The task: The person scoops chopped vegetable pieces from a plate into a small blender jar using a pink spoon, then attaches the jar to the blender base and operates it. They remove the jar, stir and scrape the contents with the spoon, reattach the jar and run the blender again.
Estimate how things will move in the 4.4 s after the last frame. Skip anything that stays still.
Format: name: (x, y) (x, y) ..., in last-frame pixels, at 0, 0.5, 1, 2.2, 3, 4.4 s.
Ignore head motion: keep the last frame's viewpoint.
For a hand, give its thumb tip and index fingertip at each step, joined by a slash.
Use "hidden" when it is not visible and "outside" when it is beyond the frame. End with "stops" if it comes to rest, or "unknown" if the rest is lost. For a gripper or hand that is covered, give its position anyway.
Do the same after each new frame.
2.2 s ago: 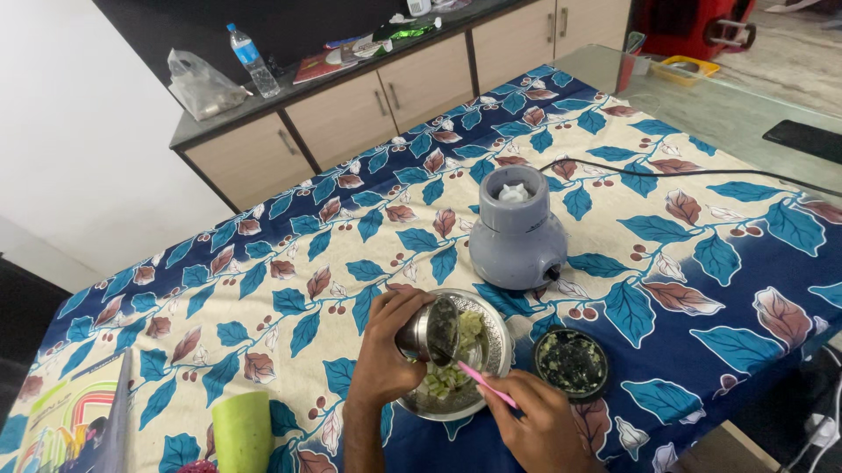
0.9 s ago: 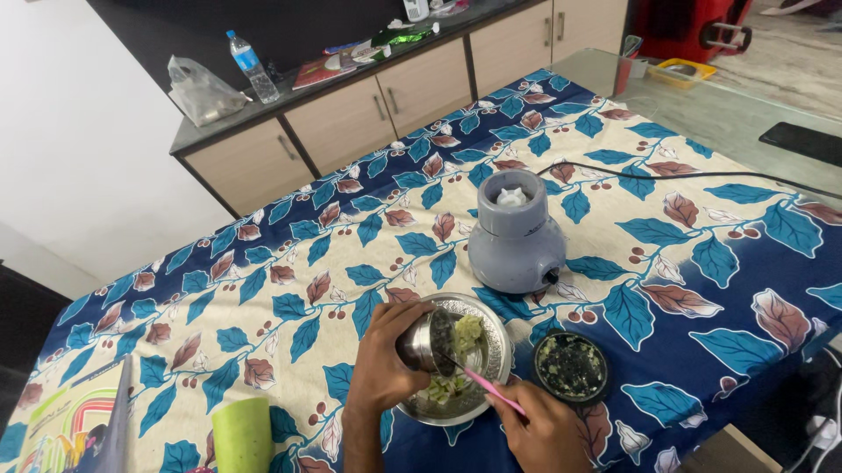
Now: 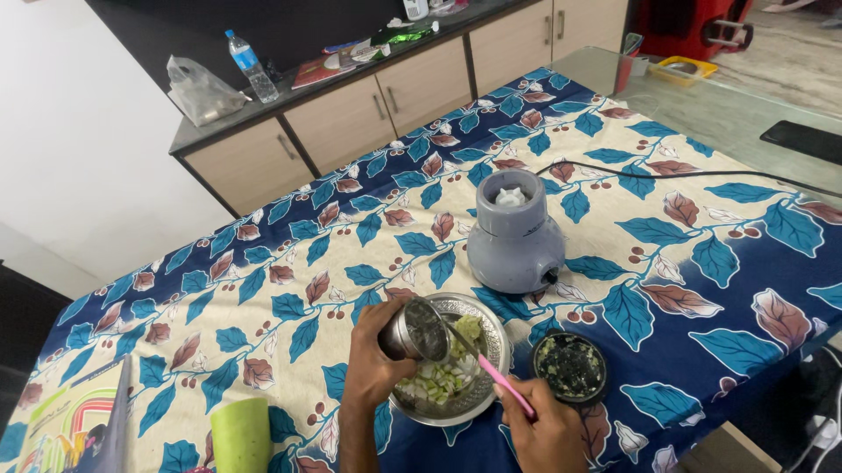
small steel blender jar: (414, 331) (412, 329) (362, 311) (359, 309) (342, 331) (354, 339)
pink-handled knife: (489, 368) (504, 363) (509, 391) (489, 359) (484, 364) (484, 364)
handful of chopped green vegetable pieces: (439, 381) (439, 381) (439, 381) (439, 381) (411, 373) (356, 332)
left hand: (411, 366)/(407, 302) (406, 366)/(402, 303) (390, 345)/(345, 286) (388, 334)/(355, 295) (366, 353)/(332, 306) (384, 356)/(341, 310)
right hand: (503, 391)/(509, 388) (508, 383)/(518, 381) (523, 411)/(525, 394) (526, 390)/(504, 360) (422, 397)/(396, 363) (360, 330)/(345, 327)

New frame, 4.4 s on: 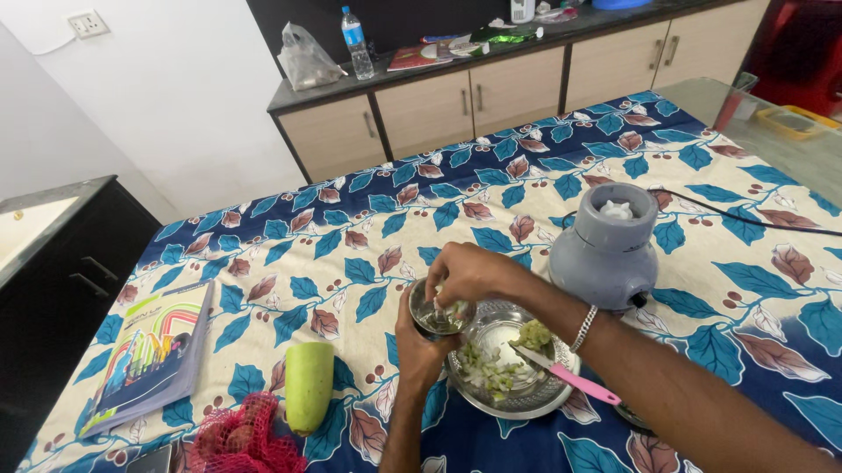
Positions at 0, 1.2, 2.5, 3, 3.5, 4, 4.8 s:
small steel blender jar: (439, 313) (444, 308) (450, 309) (456, 306) (455, 306) (448, 302) (446, 304)
pink-handled knife: (563, 373) (563, 373) (563, 373) (568, 373) (565, 363) (521, 303) (517, 303)
left hand: (465, 336)/(431, 284) (473, 334)/(434, 282) (478, 339)/(446, 282) (488, 333)/(446, 284) (486, 329)/(439, 281) stops
right hand: (448, 306)/(432, 299) (453, 273)/(440, 267) (454, 286)/(447, 276) (572, 360)/(573, 344) (576, 377)/(571, 367) (550, 304)/(536, 299) (534, 304)/(526, 298)

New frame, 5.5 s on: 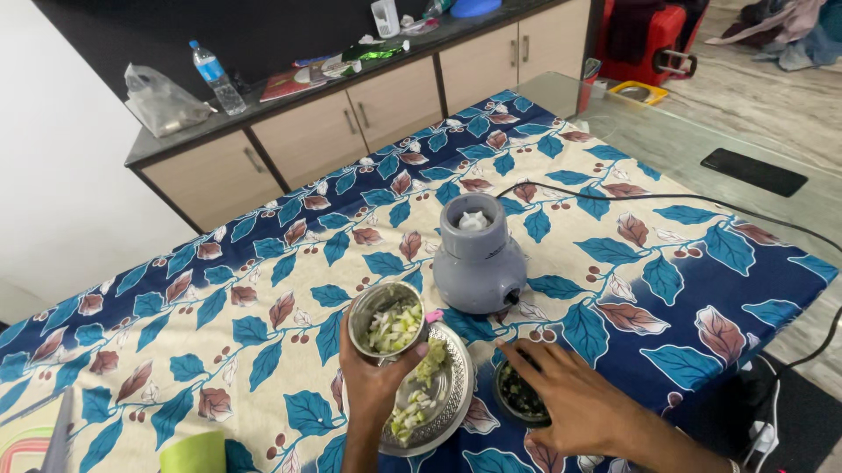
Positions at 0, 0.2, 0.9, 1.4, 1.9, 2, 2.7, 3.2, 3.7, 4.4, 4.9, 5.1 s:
small steel blender jar: (387, 323) (414, 298) (458, 299) (464, 313) (467, 321) (467, 325) (467, 325) (480, 328) (482, 326) (475, 302) (469, 225) (461, 207)
black jar lid: (525, 390) (534, 375) (463, 269) (463, 283) (466, 301) (467, 303) (468, 301) (471, 290) (478, 288) (470, 267) (471, 187) (461, 175)
handful of chopped green vegetable pieces: (393, 327) (420, 303) hidden hidden hidden hidden hidden hidden hidden hidden hidden hidden
left hand: (426, 346)/(374, 298) (455, 322)/(398, 273) (504, 311)/(451, 266) (504, 329)/(459, 278) (501, 335)/(457, 284) (502, 335)/(449, 277) (499, 338)/(438, 278) (496, 368)/(444, 267) (486, 367)/(451, 285) (489, 337)/(438, 265) (459, 281)/(431, 198) (441, 257)/(430, 181)
right hand: (526, 445)/(501, 336) (531, 423)/(514, 310) (450, 301)/(464, 228) (469, 318)/(498, 267) (476, 348)/(467, 282) (484, 350)/(441, 292) (484, 344)/(461, 276) (494, 362)/(491, 270) (489, 368)/(493, 274) (482, 348)/(482, 251) (473, 239)/(496, 172) (466, 222)/(472, 149)

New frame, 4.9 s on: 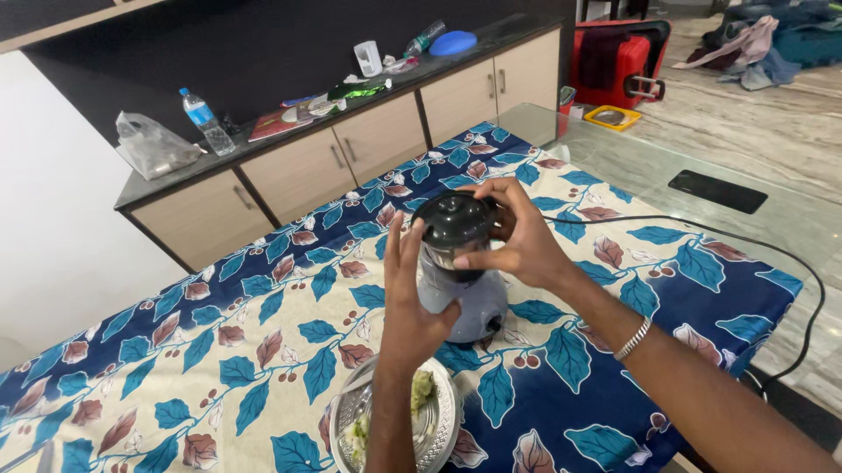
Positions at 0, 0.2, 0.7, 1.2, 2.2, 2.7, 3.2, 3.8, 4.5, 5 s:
small steel blender jar: (457, 250) (448, 233) (445, 237) (444, 240) (438, 237) (444, 242) stops
left hand: (451, 304)/(418, 226) (432, 281)/(417, 209) (441, 275)/(412, 209) (469, 259)/(414, 200) (463, 250)/(436, 215) (461, 243)/(395, 205) (479, 252)/(418, 212) stops
right hand: (461, 263)/(479, 198) (454, 247)/(456, 177) (452, 251)/(431, 190) (442, 253)/(433, 192) (436, 254)/(418, 213) (443, 260)/(431, 192) (497, 339)/(513, 337) (496, 336)/(507, 337) stops

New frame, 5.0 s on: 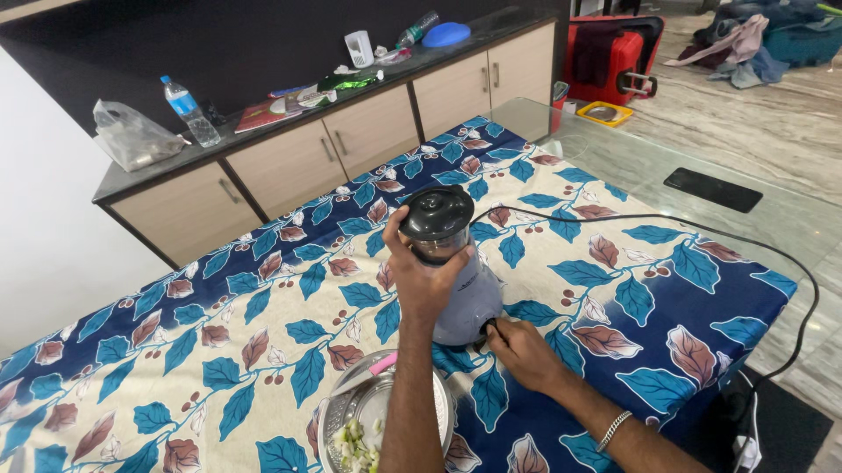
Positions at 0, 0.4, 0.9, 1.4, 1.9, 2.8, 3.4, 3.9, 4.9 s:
left hand: (469, 249)/(406, 205) (469, 250)/(406, 206) (470, 249)/(404, 205) (470, 250)/(404, 206) (469, 248)/(401, 207) (470, 249)/(402, 206) (469, 254)/(403, 210) (470, 202)/(454, 181) (471, 201)/(455, 181)

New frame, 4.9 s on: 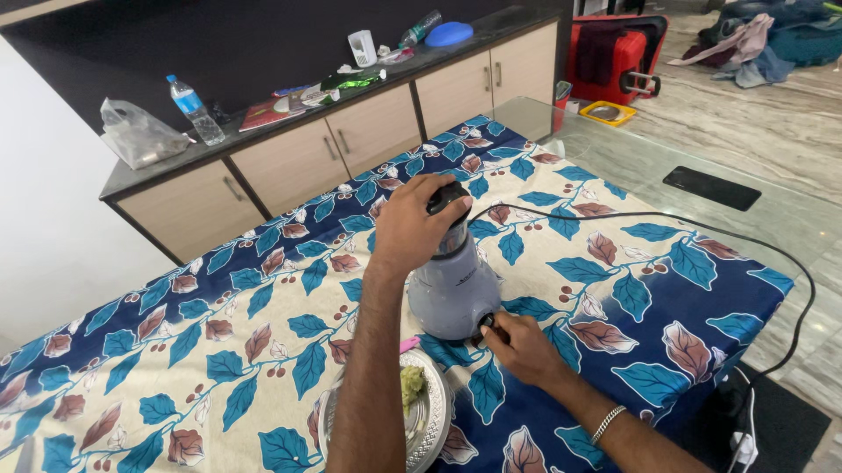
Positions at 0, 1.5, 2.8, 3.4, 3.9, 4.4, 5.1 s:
left hand: (466, 200)/(451, 180) (473, 223)/(449, 183) stops

